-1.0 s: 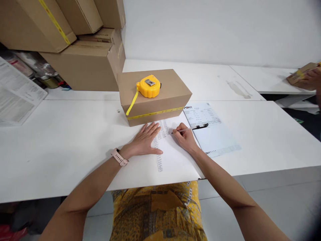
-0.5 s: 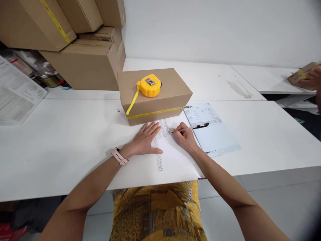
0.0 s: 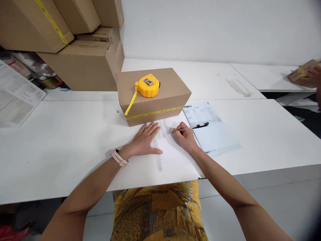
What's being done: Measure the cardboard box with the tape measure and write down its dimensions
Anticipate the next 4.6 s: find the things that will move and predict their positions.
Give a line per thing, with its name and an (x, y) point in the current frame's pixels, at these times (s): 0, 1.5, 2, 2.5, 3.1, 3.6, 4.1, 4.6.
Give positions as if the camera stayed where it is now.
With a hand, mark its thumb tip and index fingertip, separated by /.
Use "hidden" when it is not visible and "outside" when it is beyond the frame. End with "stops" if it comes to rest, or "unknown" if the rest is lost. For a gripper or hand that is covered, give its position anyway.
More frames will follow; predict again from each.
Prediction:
yellow tape measure: (148, 85) (148, 85) (147, 83) (150, 93) (122, 87) (89, 85) (100, 87) (142, 147)
black and clear pen: (190, 129) (190, 133) (181, 133) stops
left hand: (163, 152)/(161, 127) (162, 151)/(161, 128) (156, 94)/(148, 71) (164, 88)/(162, 88) (122, 79)/(128, 82) (88, 76)/(95, 79) (97, 75)/(104, 81) (150, 168)/(155, 138)
right hand: (173, 130)/(178, 133) (188, 125)/(183, 121) (189, 124)/(183, 117) (198, 115)/(189, 115) (195, 63)/(195, 75) (177, 79)/(178, 82) (173, 77)/(175, 86) (167, 50)/(170, 63)

